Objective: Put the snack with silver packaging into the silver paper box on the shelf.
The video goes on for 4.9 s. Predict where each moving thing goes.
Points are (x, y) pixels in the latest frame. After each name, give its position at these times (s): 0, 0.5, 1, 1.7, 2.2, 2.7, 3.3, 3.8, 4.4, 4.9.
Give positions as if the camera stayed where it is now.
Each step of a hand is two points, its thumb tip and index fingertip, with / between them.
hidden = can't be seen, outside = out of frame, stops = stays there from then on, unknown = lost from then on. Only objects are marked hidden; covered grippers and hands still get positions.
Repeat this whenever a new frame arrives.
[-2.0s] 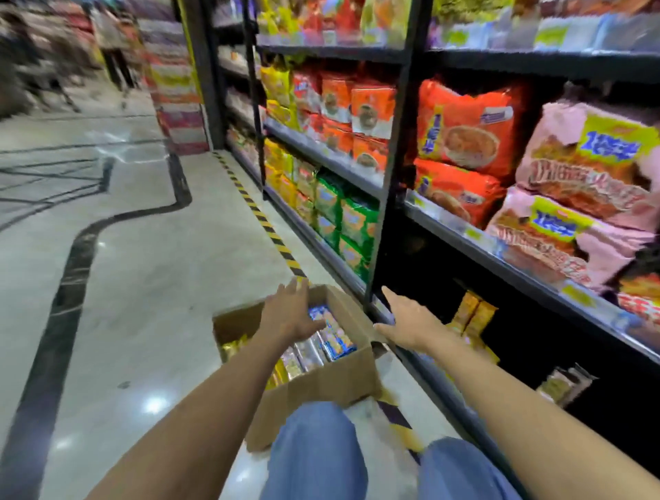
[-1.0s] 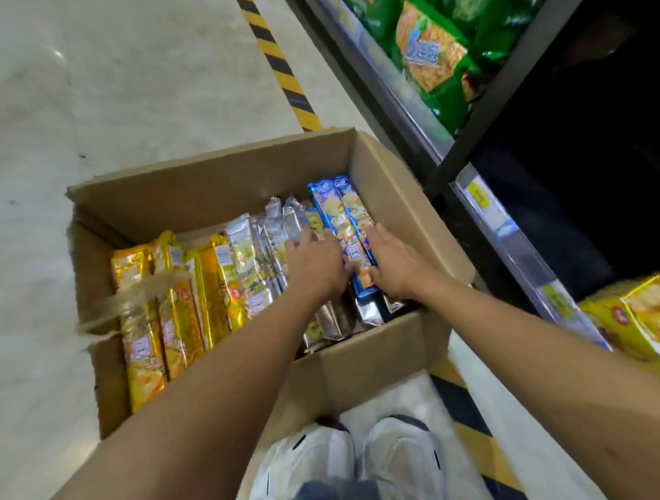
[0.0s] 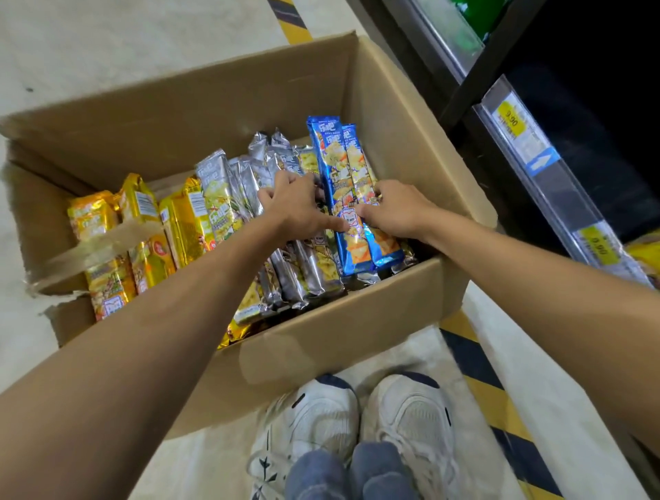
blue snack pack: (339, 196) (329, 170) hidden hidden hidden hidden outside outside hidden outside
blue snack pack: (365, 191) (360, 175) outside hidden hidden hidden outside outside outside outside
left hand: (354, 216)/(329, 189) (338, 200)/(313, 163) unknown
right hand: (354, 204)/(370, 202) (347, 192)/(366, 186) unknown

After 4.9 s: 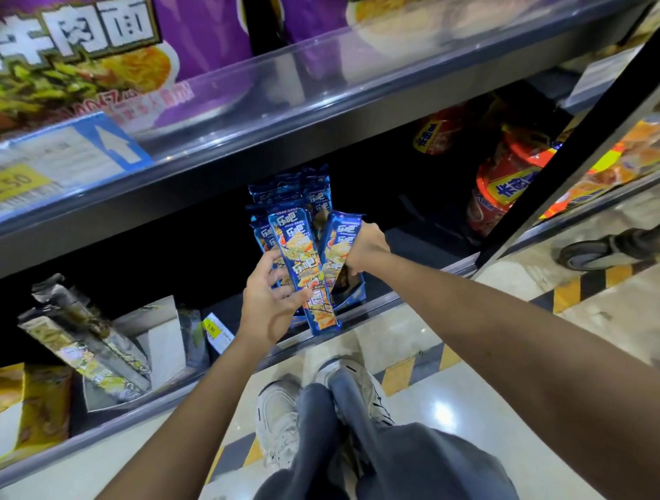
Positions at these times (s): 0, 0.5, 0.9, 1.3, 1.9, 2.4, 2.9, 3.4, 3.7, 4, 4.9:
blue snack pack: (304, 270) (268, 275) (284, 267) (328, 239) (337, 238) (343, 243) (337, 248) stops
blue snack pack: (337, 249) (302, 257) stops
blue snack pack: (268, 242) (268, 242) (268, 242) (268, 242) (268, 242) (268, 242) (236, 326) (233, 324) (223, 314) (224, 272) (269, 270)
left hand: (308, 290)/(290, 253) (279, 296)/(262, 262) (293, 290)/(276, 246) (330, 255)/(317, 237) (335, 253)/(319, 242) (317, 269)/(331, 269) (222, 302)/(227, 323) (249, 319)/(254, 325) (241, 309)/(233, 309) (268, 272)/(226, 273) (300, 272)/(271, 294)
right hand: (352, 260)/(352, 248) (315, 246)/(313, 250) (321, 279)/(305, 283) (369, 275)/(351, 277) (357, 274)/(356, 278) (354, 275)/(352, 251) (359, 283)/(364, 262) (357, 296)/(361, 278) stops

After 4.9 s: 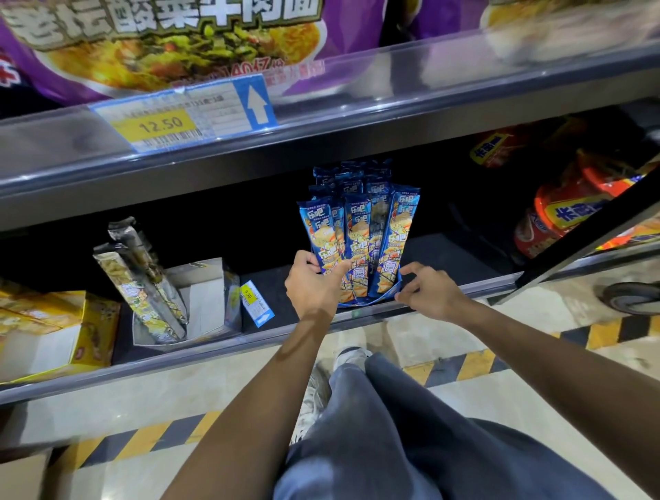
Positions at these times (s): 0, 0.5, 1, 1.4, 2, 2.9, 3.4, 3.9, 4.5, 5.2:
left hand: (347, 256)/(317, 272) (351, 258)/(310, 244) (274, 302)/(229, 243) outside unknown
right hand: (394, 293)/(399, 271) (391, 284)/(397, 266) (332, 297)/(337, 247) outside unknown

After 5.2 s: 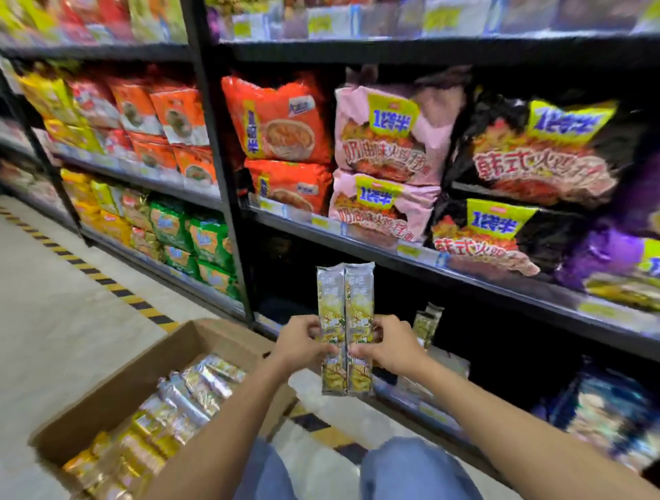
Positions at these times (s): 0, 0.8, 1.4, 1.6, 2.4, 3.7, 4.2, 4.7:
silver snack pack: (332, 330) (434, 330) (430, 335) (426, 337) (422, 335) (420, 327) stops
silver snack pack: (360, 329) (458, 333) (452, 348) (450, 347) (442, 344) (440, 354) (439, 330) (439, 330)
left hand: (336, 353)/(325, 345) (439, 349)/(425, 335) (428, 355)/(415, 349) (418, 355)/(409, 351) (415, 357)/(402, 350) (406, 346)/(396, 330) (361, 324)/(347, 286) (146, 370)/(112, 324)
right hand: (345, 346)/(358, 337) (442, 346)/(461, 346) (440, 359)/(451, 361) (438, 356)/(455, 354) (432, 354)/(454, 344) (442, 352)/(456, 352) (379, 327)/(386, 298) (200, 343)/(205, 303)

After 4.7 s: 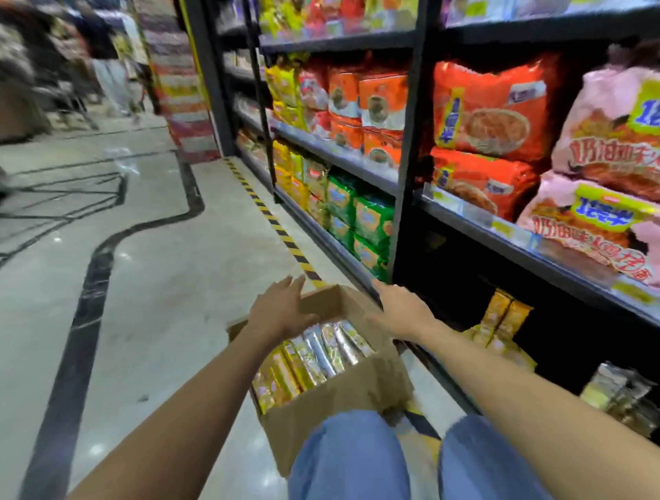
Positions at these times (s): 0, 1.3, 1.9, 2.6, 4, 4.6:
silver snack pack: (320, 353) (316, 355) (314, 351) (311, 327) (589, 404) (617, 435)
silver snack pack: (333, 348) (328, 344) (330, 355) (327, 321) outside outside
left hand: (319, 315)/(304, 270) (317, 359)/(300, 353) (324, 358)/(309, 348) (317, 343)/(310, 332) (597, 425)/(580, 387) (624, 444)/(617, 434)
right hand: (362, 310)/(371, 276) (320, 365)/(323, 363) (324, 364)/(331, 356) (315, 334)/(329, 327) (644, 455)/outside (649, 446)/outside

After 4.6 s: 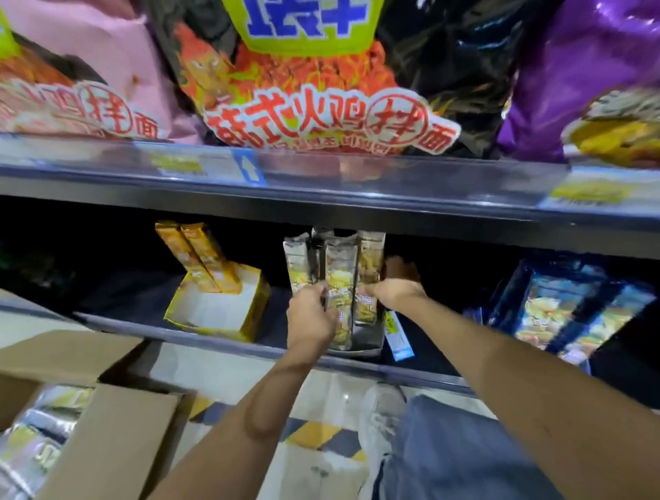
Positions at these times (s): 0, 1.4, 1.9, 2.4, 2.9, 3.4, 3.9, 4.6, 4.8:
silver snack pack: (339, 292) (344, 288) (346, 263) stops
silver snack pack: (368, 276) (368, 292) (370, 269) stops
silver snack pack: (14, 472) (14, 472) (14, 472) (14, 472) (14, 472) (14, 472) (31, 476) outside outside
silver snack pack: (34, 457) (34, 457) (34, 457) (34, 457) (34, 457) (51, 453) (50, 455) outside outside
left hand: (338, 308)/(330, 302) (352, 299)/(330, 279) (140, 384)/(88, 312) outside outside (27, 485)/outside (38, 480)/(19, 499) outside outside
right hand: (355, 289)/(380, 273) (368, 286)/(391, 269) (215, 373)/(222, 290) outside outside (45, 459)/(64, 440) (52, 478)/(60, 450) outside outside

